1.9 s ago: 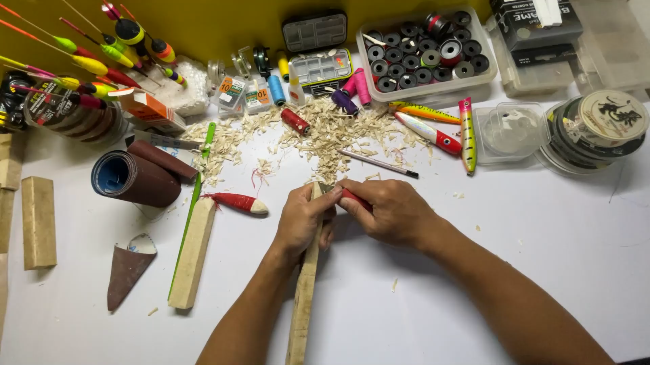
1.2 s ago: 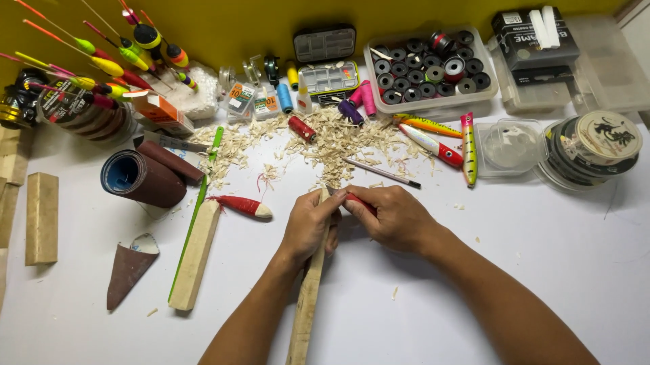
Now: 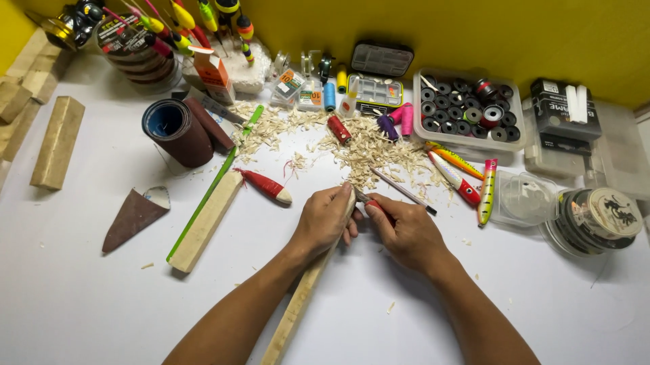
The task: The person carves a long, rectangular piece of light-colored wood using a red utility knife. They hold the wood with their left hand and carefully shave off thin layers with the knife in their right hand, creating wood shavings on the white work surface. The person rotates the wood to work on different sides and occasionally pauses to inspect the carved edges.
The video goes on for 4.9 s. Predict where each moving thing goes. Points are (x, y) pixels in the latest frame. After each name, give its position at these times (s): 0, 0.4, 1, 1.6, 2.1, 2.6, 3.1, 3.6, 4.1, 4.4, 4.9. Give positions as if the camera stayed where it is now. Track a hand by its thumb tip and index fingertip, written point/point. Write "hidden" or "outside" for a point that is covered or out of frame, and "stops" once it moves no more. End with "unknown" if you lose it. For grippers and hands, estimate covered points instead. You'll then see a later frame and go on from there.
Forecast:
left hand: (349, 183)/(361, 214) (367, 212)/(358, 192) (357, 205)/(347, 184) (363, 208)/(349, 185) (360, 202)/(343, 181) (360, 196)/(342, 185) (356, 205)/(345, 178) (360, 200)/(345, 183) (356, 204)/(344, 180) (358, 201)/(346, 183) (362, 199)/(347, 188)

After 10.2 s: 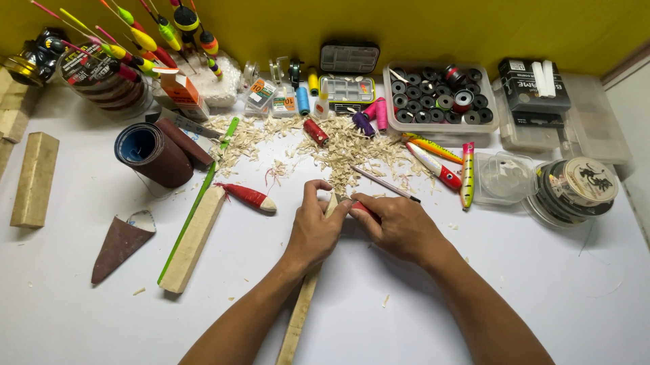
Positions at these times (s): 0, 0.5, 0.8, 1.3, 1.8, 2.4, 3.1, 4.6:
red utility knife: (366, 209) (366, 212) (365, 210) (367, 209) (372, 209) (372, 210) (388, 202) (377, 196)
left hand: (345, 206)/(331, 191) (347, 209)/(335, 187) (346, 206)/(332, 191) (349, 204)/(332, 192) (352, 211)/(346, 185) (348, 206)/(340, 185) (350, 222)/(336, 190) (358, 218)/(355, 218)
right hand: (351, 210)/(352, 198) (352, 211)/(350, 198) (351, 212)/(353, 197) (355, 208)/(354, 198) (361, 209)/(354, 200) (361, 211)/(356, 199) (369, 184)/(364, 205) (358, 194)/(358, 202)

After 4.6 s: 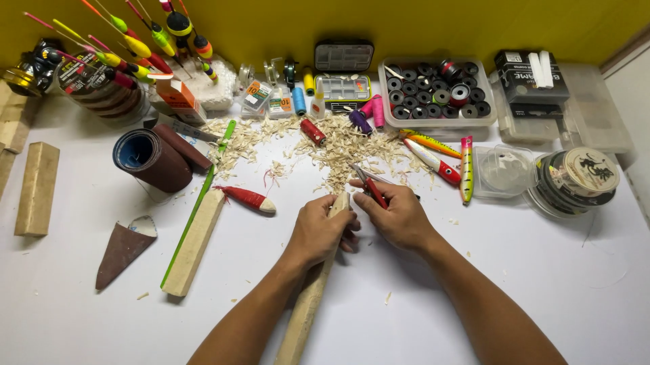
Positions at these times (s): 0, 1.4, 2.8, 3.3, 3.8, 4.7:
red utility knife: (375, 193) (364, 204) stops
left hand: (357, 216)/(354, 216) (352, 199)/(346, 197) (350, 196)/(341, 211) stops
right hand: (356, 191)/(356, 200) (352, 204)/(348, 192) stops

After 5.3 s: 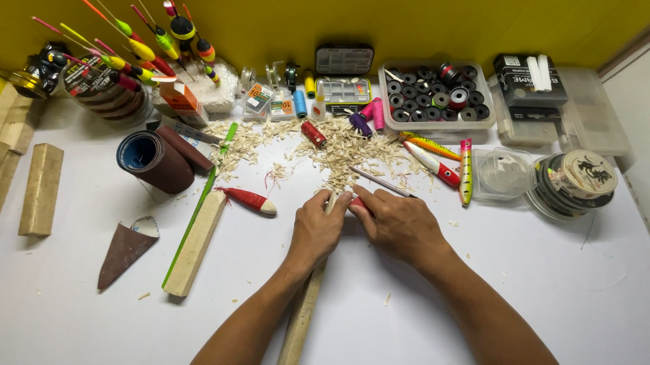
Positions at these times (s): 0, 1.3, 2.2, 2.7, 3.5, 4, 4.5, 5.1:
long light wooden stick: (312, 282) (311, 282) (309, 276) (311, 262) (332, 287) (348, 309) (351, 291) (333, 313)
red utility knife: (363, 205) (367, 204) (382, 196) (378, 213) (383, 207) (379, 213) stops
left hand: (346, 195)/(342, 210) (350, 196)/(341, 219) (337, 184)/(345, 198) (330, 153)/(351, 168) (349, 212)/(366, 209) (354, 258)/(379, 246) (367, 232)/(359, 236) (312, 237)/(338, 242)
right hand: (354, 204)/(358, 189) (358, 204)/(359, 189) (357, 199)/(355, 194) (355, 209)/(353, 215) (388, 183)/(358, 221) (381, 190)/(347, 198) stops

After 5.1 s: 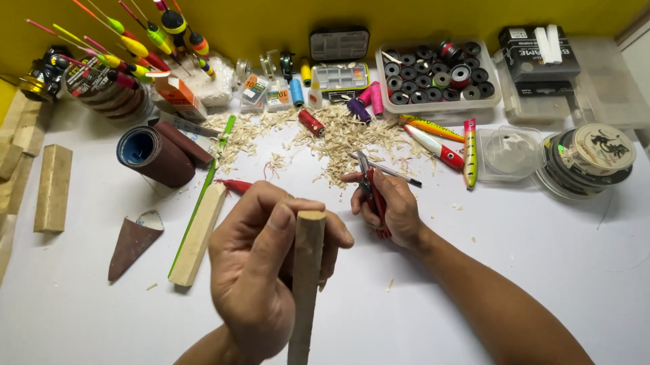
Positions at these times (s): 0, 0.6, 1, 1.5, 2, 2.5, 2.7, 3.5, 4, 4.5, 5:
long light wooden stick: (306, 289) (318, 284) (292, 283) (306, 284) (301, 282) (305, 279) (308, 278) (308, 276) (307, 278) (307, 277) (314, 282)
red utility knife: (374, 195) (379, 193) (376, 191) (355, 212) (347, 214) (355, 203) (357, 206) (358, 204) (355, 205) (355, 204) (367, 196)
left hand: (282, 213)/(313, 219) (345, 213)/(347, 202) (308, 187)/(325, 186) (335, 206)/(336, 201) (328, 204)/(333, 213) (337, 192)/(337, 207) (341, 195)/(345, 199) (336, 196)/(342, 204) (337, 194)/(328, 183) (337, 189)/(325, 186) (346, 218)/(337, 202)
right hand: (375, 171)/(343, 177) (378, 169)/(354, 171) (363, 179)/(344, 173) (345, 209)/(335, 187) (336, 215)/(333, 193) (346, 201)/(345, 184) (348, 205)/(341, 189) (347, 201)/(345, 188) (345, 202)/(345, 188) (348, 200)/(347, 187) (348, 197)/(350, 196)

